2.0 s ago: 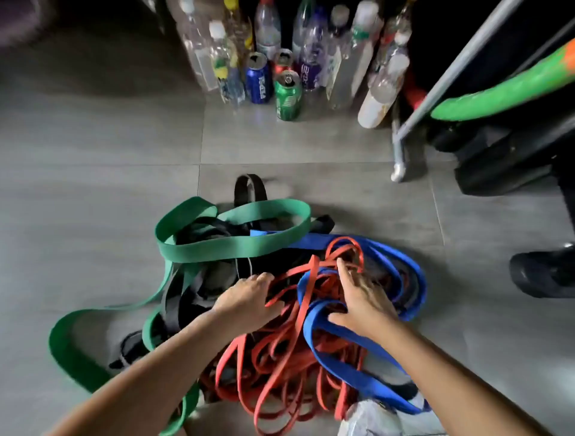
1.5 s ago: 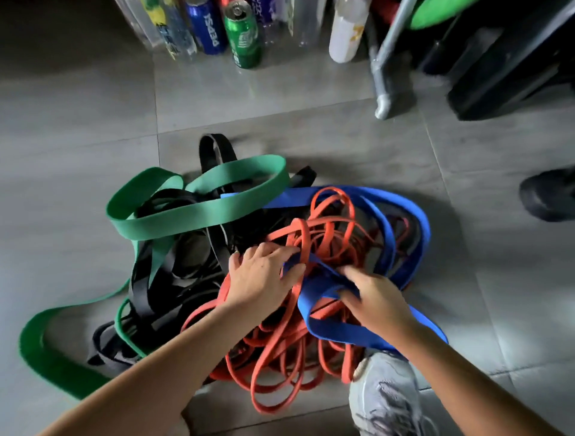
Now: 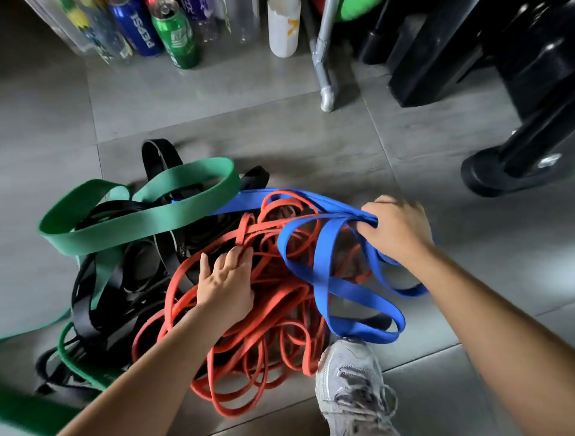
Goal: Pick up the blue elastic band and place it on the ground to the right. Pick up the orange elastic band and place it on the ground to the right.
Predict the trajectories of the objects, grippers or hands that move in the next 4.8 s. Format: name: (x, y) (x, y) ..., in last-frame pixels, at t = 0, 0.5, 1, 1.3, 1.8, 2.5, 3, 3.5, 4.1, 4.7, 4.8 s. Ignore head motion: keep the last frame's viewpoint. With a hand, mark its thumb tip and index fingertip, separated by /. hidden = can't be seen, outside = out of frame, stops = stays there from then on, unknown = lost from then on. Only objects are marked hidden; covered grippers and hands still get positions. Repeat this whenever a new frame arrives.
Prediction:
blue elastic band: (341, 256) (330, 266) (344, 265) (349, 246) (362, 213) (388, 255) (403, 252) (437, 202) stops
bunch of orange elastic bands: (256, 306) (256, 306) (256, 306) (256, 306) (256, 306) (256, 306) (256, 306) (256, 306) (264, 292) (266, 289) (269, 285)
left hand: (252, 283)/(249, 238) (270, 248)/(253, 212) (309, 223)/(290, 175) (307, 173)/(295, 182) (404, 146)/(399, 109) (322, 283)/(321, 259) (318, 270)/(303, 243) (267, 238)/(254, 203) (249, 276)/(249, 264) (259, 321)/(259, 274) (282, 341)/(290, 296)
right hand: (360, 219)/(370, 222) (338, 232)/(353, 228) (348, 221)/(353, 201) (382, 162)/(392, 148) (391, 154)/(409, 153) (348, 291)/(348, 227) (426, 208)/(430, 194) (329, 240)/(348, 197) (245, 262)/(303, 237) (240, 247)/(297, 234) (242, 265)/(300, 234)

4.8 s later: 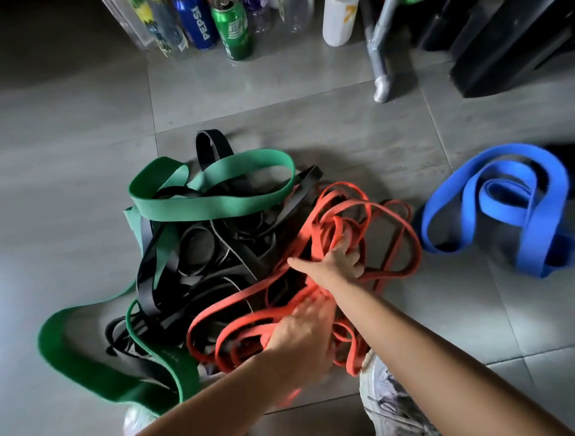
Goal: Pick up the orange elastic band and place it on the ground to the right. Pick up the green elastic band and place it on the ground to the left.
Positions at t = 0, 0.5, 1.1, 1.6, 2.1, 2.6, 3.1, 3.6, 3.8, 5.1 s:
bunch of orange elastic bands: (314, 279) (368, 279) (362, 272) (355, 278) (358, 265) (270, 253) (279, 213) (284, 164) (299, 173) (309, 175)
green elastic band: (175, 209) (175, 209) (175, 209) (175, 209) (175, 209) (112, 215) (115, 205) stops
bunch of black elastic bands: (207, 265) (207, 265) (207, 265) (207, 265) (194, 263) (125, 276) (105, 274) (132, 272) (133, 271) (135, 279)
left hand: (331, 335)/(339, 291) (293, 260)/(280, 230) (349, 330)/(361, 312) (290, 294)/(269, 229) (260, 277)/(261, 246) (98, 286)/(117, 265) (176, 283)/(170, 252) (149, 292)/(163, 280) (184, 340)/(177, 303) (32, 281)/(56, 296)
right hand: (290, 257)/(347, 229) (404, 244)/(433, 206) (334, 265)/(391, 260) (337, 271)/(382, 249) (370, 251)/(395, 229) (265, 241)/(285, 210) (287, 180)/(291, 160) (300, 170)/(311, 120) (314, 183)/(339, 146) (290, 218)/(292, 184)

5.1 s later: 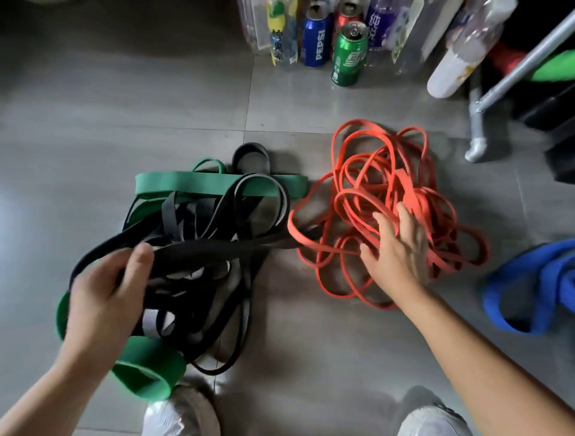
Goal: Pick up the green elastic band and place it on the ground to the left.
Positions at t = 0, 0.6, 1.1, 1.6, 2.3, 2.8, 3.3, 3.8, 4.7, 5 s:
green elastic band: (189, 184) (189, 184) (193, 187) (199, 199) (154, 269) hidden hidden hidden outside outside
bunch of black elastic bands: (198, 265) (217, 277) stops
left hand: (147, 247)/(151, 265) (183, 321)/(198, 305) (176, 300)/(183, 267) (201, 323)/(203, 288) outside unknown
right hand: (365, 250)/(377, 218) (233, 171)/(238, 150) (212, 195)/(220, 188) (202, 241)/(215, 223) (161, 324)/(159, 316) unknown

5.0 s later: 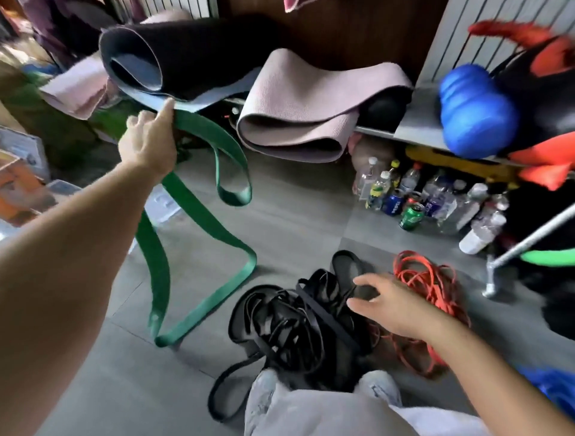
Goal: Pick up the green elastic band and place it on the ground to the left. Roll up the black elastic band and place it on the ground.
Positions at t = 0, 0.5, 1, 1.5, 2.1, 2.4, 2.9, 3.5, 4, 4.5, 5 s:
green elastic band: (193, 211) (224, 280) stops
bunch of black elastic bands: (301, 324) (301, 324) (302, 332) (294, 261) (305, 277) (316, 265) (328, 287) (309, 355) stops
single black elastic band: hidden hidden hidden hidden (297, 271) (304, 237) (311, 198) (342, 160) (375, 241) (388, 113) (373, 239)
left hand: (161, 138)/(167, 95) (277, 323)/(255, 308) (281, 313)/(272, 341) (291, 255)/(291, 248) (282, 274)/(280, 281) (308, 235)/(304, 240) (322, 141)/(319, 149) outside (508, 80)/(492, 111) (286, 138)/(267, 163) (261, 224)/(259, 238)
right hand: (344, 300)/(348, 279) (368, 334)/(373, 322) (310, 313)/(331, 331) (306, 241)/(301, 244) (332, 294)/(341, 297) (336, 296)/(346, 283) (389, 289)/(396, 273) (411, 287)/(429, 243) (306, 295)/(323, 237) (398, 167)/(382, 168) (382, 276)/(413, 311)

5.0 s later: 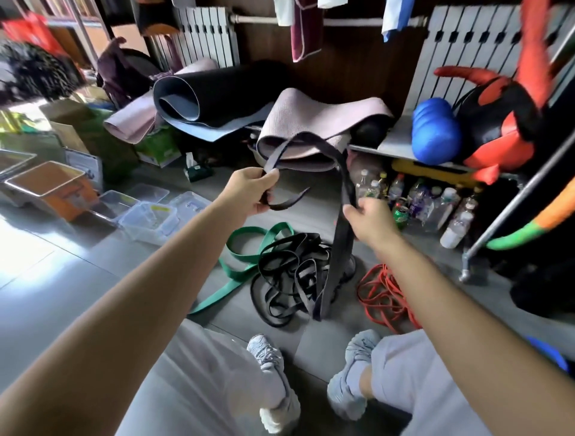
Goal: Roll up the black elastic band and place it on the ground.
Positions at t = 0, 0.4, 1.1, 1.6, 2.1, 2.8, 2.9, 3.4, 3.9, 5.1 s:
single black elastic band: (332, 180) (313, 284) (321, 309) (321, 341) (328, 335) (325, 350) (323, 348) (320, 358) (299, 298) (327, 207)
left hand: (280, 172)/(278, 179) (296, 246)/(292, 242) (314, 307)/(323, 295) (326, 339)/(320, 289) (337, 353)/(327, 327) (325, 354)/(328, 337) (320, 352)/(325, 334) (310, 365)/(315, 340) (286, 303)/(290, 285) (323, 212)/(325, 205)
right hand: (341, 205)/(355, 218) (329, 315)/(344, 319) (312, 331)/(312, 309) (323, 349)/(325, 349) (326, 368)/(321, 341) (326, 363)/(323, 342) (323, 363)/(320, 340) (314, 369)/(317, 361) (305, 318)/(300, 295) (335, 221)/(330, 209)

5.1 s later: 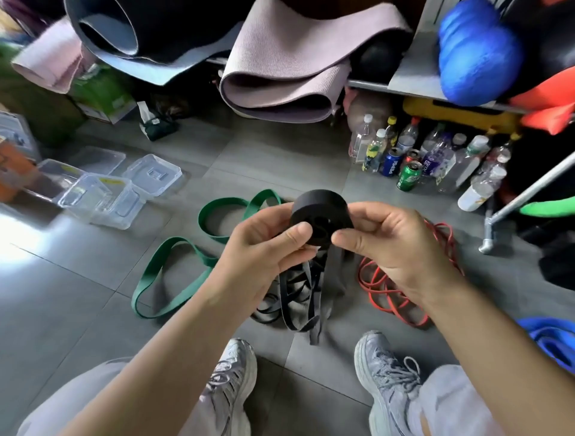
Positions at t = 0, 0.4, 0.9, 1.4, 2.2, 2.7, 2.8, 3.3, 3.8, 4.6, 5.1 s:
single black elastic band: (321, 218) (312, 253) (318, 224) (321, 259) (319, 251) (323, 242) (323, 241) (329, 231) (324, 253) (320, 223) (324, 255)
left hand: (314, 230)/(318, 211) (309, 258)/(316, 241) (308, 229)/(309, 216) (312, 258)/(319, 237) (310, 260)/(315, 226) (312, 245)/(321, 221) (310, 244)/(319, 216) (319, 247)/(312, 218) (316, 255)/(325, 230) (304, 235)/(306, 206) (322, 261)/(327, 222)
right hand: (336, 246)/(327, 222) (305, 267)/(306, 247) (331, 254)/(326, 225) (318, 272)/(314, 255) (321, 265)/(318, 247) (336, 256)/(331, 235) (335, 256)/(332, 236) (344, 254)/(337, 229) (323, 269)/(323, 249) (339, 255)/(331, 219) (327, 267)/(324, 248)

